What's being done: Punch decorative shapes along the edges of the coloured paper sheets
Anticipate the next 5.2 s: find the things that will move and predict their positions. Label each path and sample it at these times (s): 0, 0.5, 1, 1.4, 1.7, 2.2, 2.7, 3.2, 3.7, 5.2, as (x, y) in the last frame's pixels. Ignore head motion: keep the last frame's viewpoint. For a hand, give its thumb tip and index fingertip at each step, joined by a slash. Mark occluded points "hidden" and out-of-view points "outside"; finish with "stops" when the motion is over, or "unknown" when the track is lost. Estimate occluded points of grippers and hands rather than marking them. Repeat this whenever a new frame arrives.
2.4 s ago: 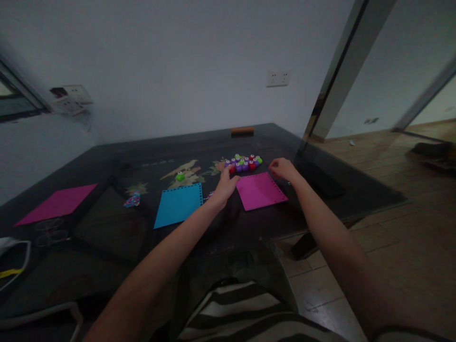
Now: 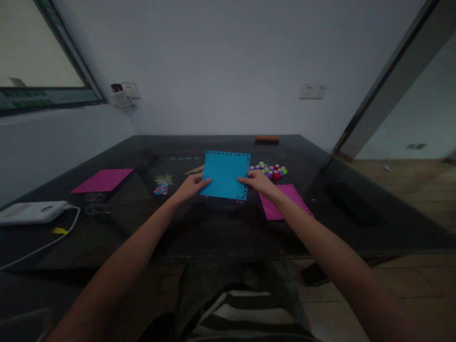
blue paper sheet with punched edges: (225, 175) (237, 177) (248, 169) (250, 164) (256, 159) (258, 158) (260, 153) (257, 154) (255, 158) (253, 160)
green craft punch: (205, 174) (205, 174) (203, 174) (207, 170) (221, 173) (237, 184) (239, 183) (241, 184) stops
left hand: (212, 179)/(213, 180) (219, 181)/(219, 185) (209, 174)/(205, 169) (211, 174)/(210, 169) (228, 177)/(225, 171) (238, 181)/(238, 179) (243, 187)/(243, 181) (245, 188)/(243, 182) (244, 185)/(242, 187) (243, 186)/(242, 188)
right hand: (236, 180)/(241, 185) (244, 192)/(244, 187) (251, 183)/(251, 179) (249, 184)/(251, 180) (252, 179)/(253, 174) (252, 178)/(252, 172) (253, 176)/(253, 176) (251, 176)/(253, 179) (247, 180)/(249, 179) (245, 182)/(247, 184)

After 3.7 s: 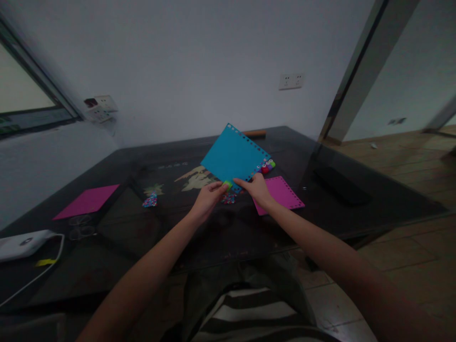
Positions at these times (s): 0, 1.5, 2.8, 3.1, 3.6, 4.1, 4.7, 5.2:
left hand: (230, 185)/(230, 187) (230, 187)/(230, 188) (229, 187)/(229, 188) (229, 187)/(230, 187) (229, 186)/(229, 189) (230, 186)/(229, 187) (231, 194)/(230, 188) (227, 202)/(233, 190)

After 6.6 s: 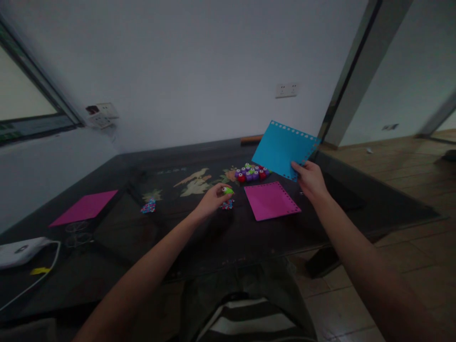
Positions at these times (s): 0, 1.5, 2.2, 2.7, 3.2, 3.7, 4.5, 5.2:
blue paper sheet with punched edges: (285, 150) (290, 164) (282, 169) (282, 170) (276, 176) (265, 195) (271, 196) (271, 197)
green craft punch: (228, 192) (251, 180) stops
left hand: (232, 195)/(232, 189) (252, 183)/(250, 179) (240, 178)/(244, 175) (249, 177)/(248, 169) (244, 173)/(245, 171) (246, 196)/(246, 199) (250, 204)/(251, 197) (256, 209)/(253, 198)
right hand: (290, 164)/(291, 162) (298, 171)/(297, 169) (291, 176)/(292, 170) (291, 175)/(292, 169) (287, 180)/(288, 174) (277, 189)/(276, 185) (284, 190)/(283, 182) (283, 191)/(282, 184)

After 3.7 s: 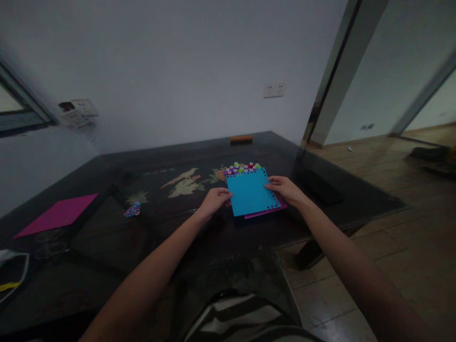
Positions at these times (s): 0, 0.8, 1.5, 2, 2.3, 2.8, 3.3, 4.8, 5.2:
left hand: (234, 195)/(233, 198) (238, 202)/(239, 196) (244, 208)/(241, 196) unknown
right hand: (263, 187)/(262, 183) (271, 188)/(270, 180) (270, 189)/(269, 182) (270, 189)/(269, 181) (271, 188)/(270, 180) (271, 190)/(270, 183) (271, 190)/(270, 183) (262, 188)/(260, 180) (244, 194)/(244, 195)

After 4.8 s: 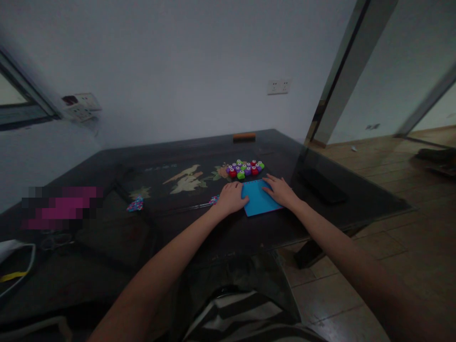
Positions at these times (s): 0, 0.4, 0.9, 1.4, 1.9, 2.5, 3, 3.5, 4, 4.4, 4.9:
left hand: (247, 197)/(244, 186) (223, 205)/(223, 207) (218, 243)/(212, 249) (218, 241)/(212, 247) (218, 241)/(211, 247) (218, 241)/(212, 247) (218, 241)/(212, 247) (218, 240)/(213, 246) (217, 229)/(211, 236) (223, 219)/(222, 212) (222, 221)/(223, 215)
right hand: (264, 187)/(262, 179) (247, 192)/(247, 193) (225, 244)/(233, 240) (224, 240)/(232, 238) (224, 239)/(232, 238) (223, 242)/(232, 238) (222, 242)/(232, 238) (221, 241)/(231, 237) (219, 236)/(224, 230) (219, 241)/(220, 231) (218, 243)/(218, 232)

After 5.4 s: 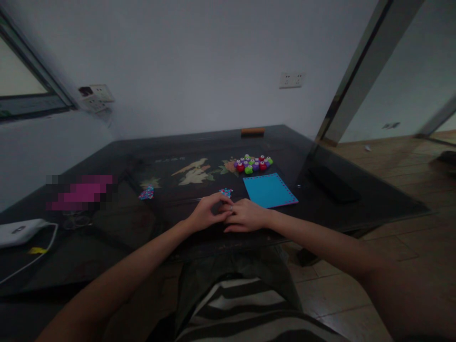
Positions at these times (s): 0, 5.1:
left hand: (231, 213)/(231, 206) (235, 184)/(240, 196)
right hand: (226, 233)/(226, 224) (209, 200)/(213, 211)

